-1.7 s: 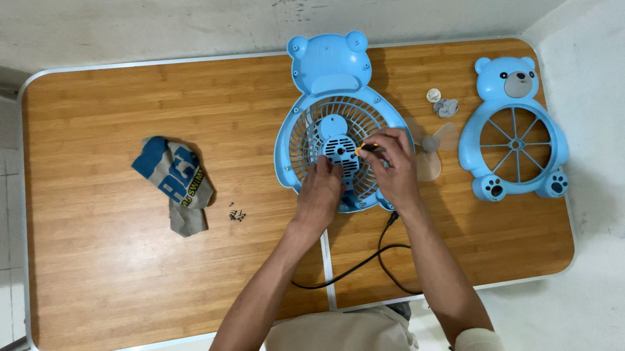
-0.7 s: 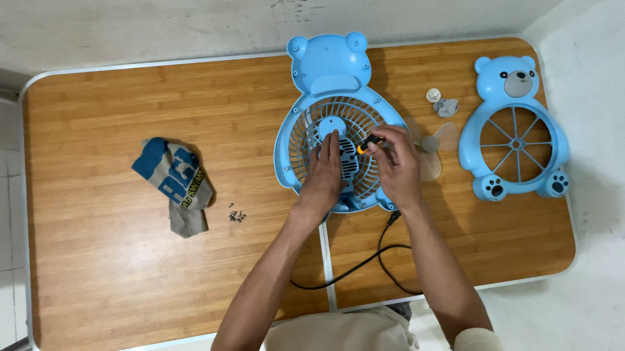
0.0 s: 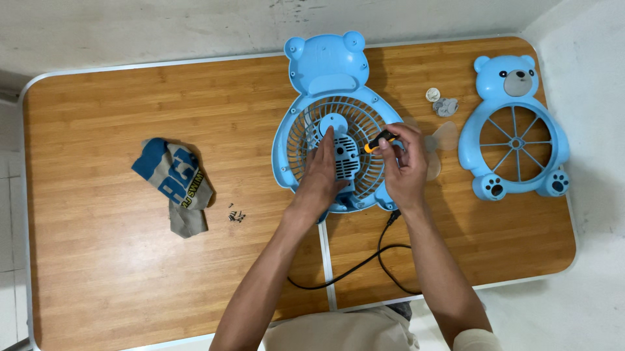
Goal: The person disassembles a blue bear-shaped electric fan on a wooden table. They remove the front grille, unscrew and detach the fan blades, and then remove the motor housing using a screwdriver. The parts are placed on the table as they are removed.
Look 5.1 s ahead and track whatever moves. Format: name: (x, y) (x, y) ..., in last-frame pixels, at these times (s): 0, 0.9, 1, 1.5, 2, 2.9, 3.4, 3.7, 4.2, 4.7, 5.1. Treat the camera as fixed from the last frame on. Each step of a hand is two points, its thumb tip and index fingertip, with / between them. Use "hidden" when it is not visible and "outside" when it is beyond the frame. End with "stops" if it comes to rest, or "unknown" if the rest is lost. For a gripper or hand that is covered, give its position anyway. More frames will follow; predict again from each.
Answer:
black and orange screwdriver: (375, 143) (388, 142) (389, 143) (390, 149) (389, 150) (396, 155) (382, 166) (378, 176) (376, 179) (368, 158) (369, 160)
blue slotted motor cover: (344, 154) (343, 152) (343, 152) (343, 151) (345, 153) (344, 150) (345, 152) (340, 151) (345, 151) (356, 140) (359, 139)
left hand: (347, 186)/(327, 126) (348, 184)/(323, 122) (349, 184)/(322, 121) (352, 183)/(321, 120) (352, 188)/(325, 121) (351, 187)/(325, 118) (351, 192)/(331, 124) (352, 186)/(326, 124) (354, 189)/(351, 145) (343, 157)/(345, 134) (332, 146)/(350, 146)
right hand: (382, 141)/(389, 126) (399, 138)/(409, 124) (401, 138)/(412, 124) (398, 139)/(406, 124) (396, 138)/(402, 125) (399, 134)/(396, 124) (375, 146)/(368, 140) (373, 149)/(363, 142) (367, 155)/(358, 150) (353, 159)/(351, 154) (349, 161)/(348, 150)

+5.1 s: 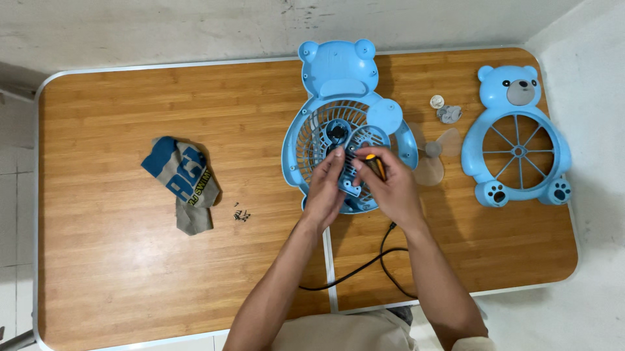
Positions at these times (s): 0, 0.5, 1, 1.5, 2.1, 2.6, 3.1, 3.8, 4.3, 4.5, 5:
black and orange screwdriver: (376, 165) (386, 165) (385, 167) (394, 189) (378, 198) (377, 197) (384, 193) (385, 191) (388, 192) (397, 194) (438, 207)
blue slotted motor cover: (366, 144) (355, 140) (356, 143) (372, 143) (357, 150) (358, 148) (371, 144) (373, 142) (375, 143) (386, 142) (442, 152)
small bunch of metal screws: hidden hidden hidden (332, 146) (304, 157) (244, 186) (242, 200) stops
left hand: (340, 150)/(357, 151) (325, 145)/(343, 140) (327, 150)/(339, 139) (322, 145)/(329, 139) (300, 158)/(305, 150) (245, 186)/(244, 179) (243, 201)/(240, 196) (239, 200)/(234, 195) (240, 198)/(238, 195) (239, 197)/(237, 193) (252, 185)/(255, 184)
right hand: (356, 165)/(355, 154) (365, 160)/(368, 148) (367, 158)/(363, 153) (393, 155)/(380, 155) (394, 146)/(354, 155) (395, 146)/(356, 152) (407, 143)/(368, 150) (411, 141)/(372, 145) (413, 141)/(376, 145) (425, 145)/(388, 146) (477, 163)/(438, 148)

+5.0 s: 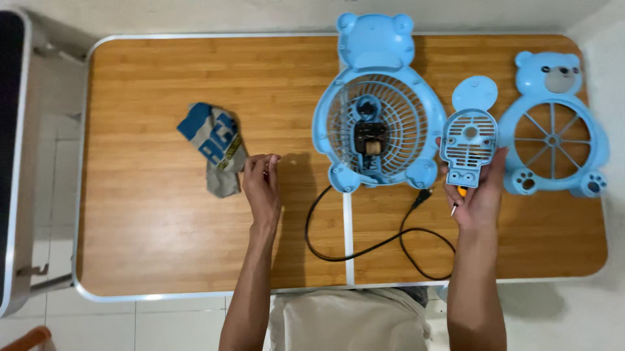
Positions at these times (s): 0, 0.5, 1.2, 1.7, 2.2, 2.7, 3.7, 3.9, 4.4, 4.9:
black and orange screwdriver: (461, 192) (522, 198) hidden hidden (531, 191) (472, 137) (378, 130) (377, 130) (369, 127) (369, 133)
blue slotted motor cover: (470, 137) (508, 175) (487, 177) (486, 166) stops
left hand: (274, 159)/(276, 159) (333, 149)/(332, 148) (338, 148)/(339, 142) (336, 151)/(338, 143) (333, 152)/(335, 142) (331, 150)/(304, 120) stops
right hand: (507, 148)/(466, 132) (495, 179)/(521, 169) (469, 191)/(498, 177) (467, 180)/(496, 165) (516, 177)/(542, 167) (464, 131)/(481, 115) (377, 134)/(384, 119) (376, 134)/(383, 119) (367, 133)/(371, 114) (363, 138)/(365, 123)

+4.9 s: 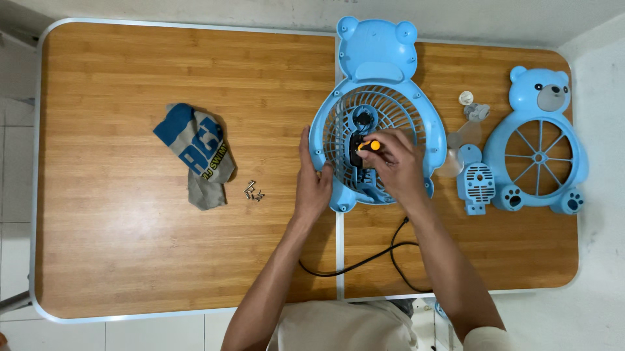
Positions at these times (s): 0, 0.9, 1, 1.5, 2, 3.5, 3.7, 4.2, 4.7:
right hand: (362, 151)/(366, 135) (371, 148)/(372, 133) (373, 148)/(372, 135) (364, 149)/(367, 129) (372, 146)/(373, 133) (374, 145)/(373, 126) (375, 145)/(373, 131) (370, 144)/(369, 135) (369, 146)/(370, 129)

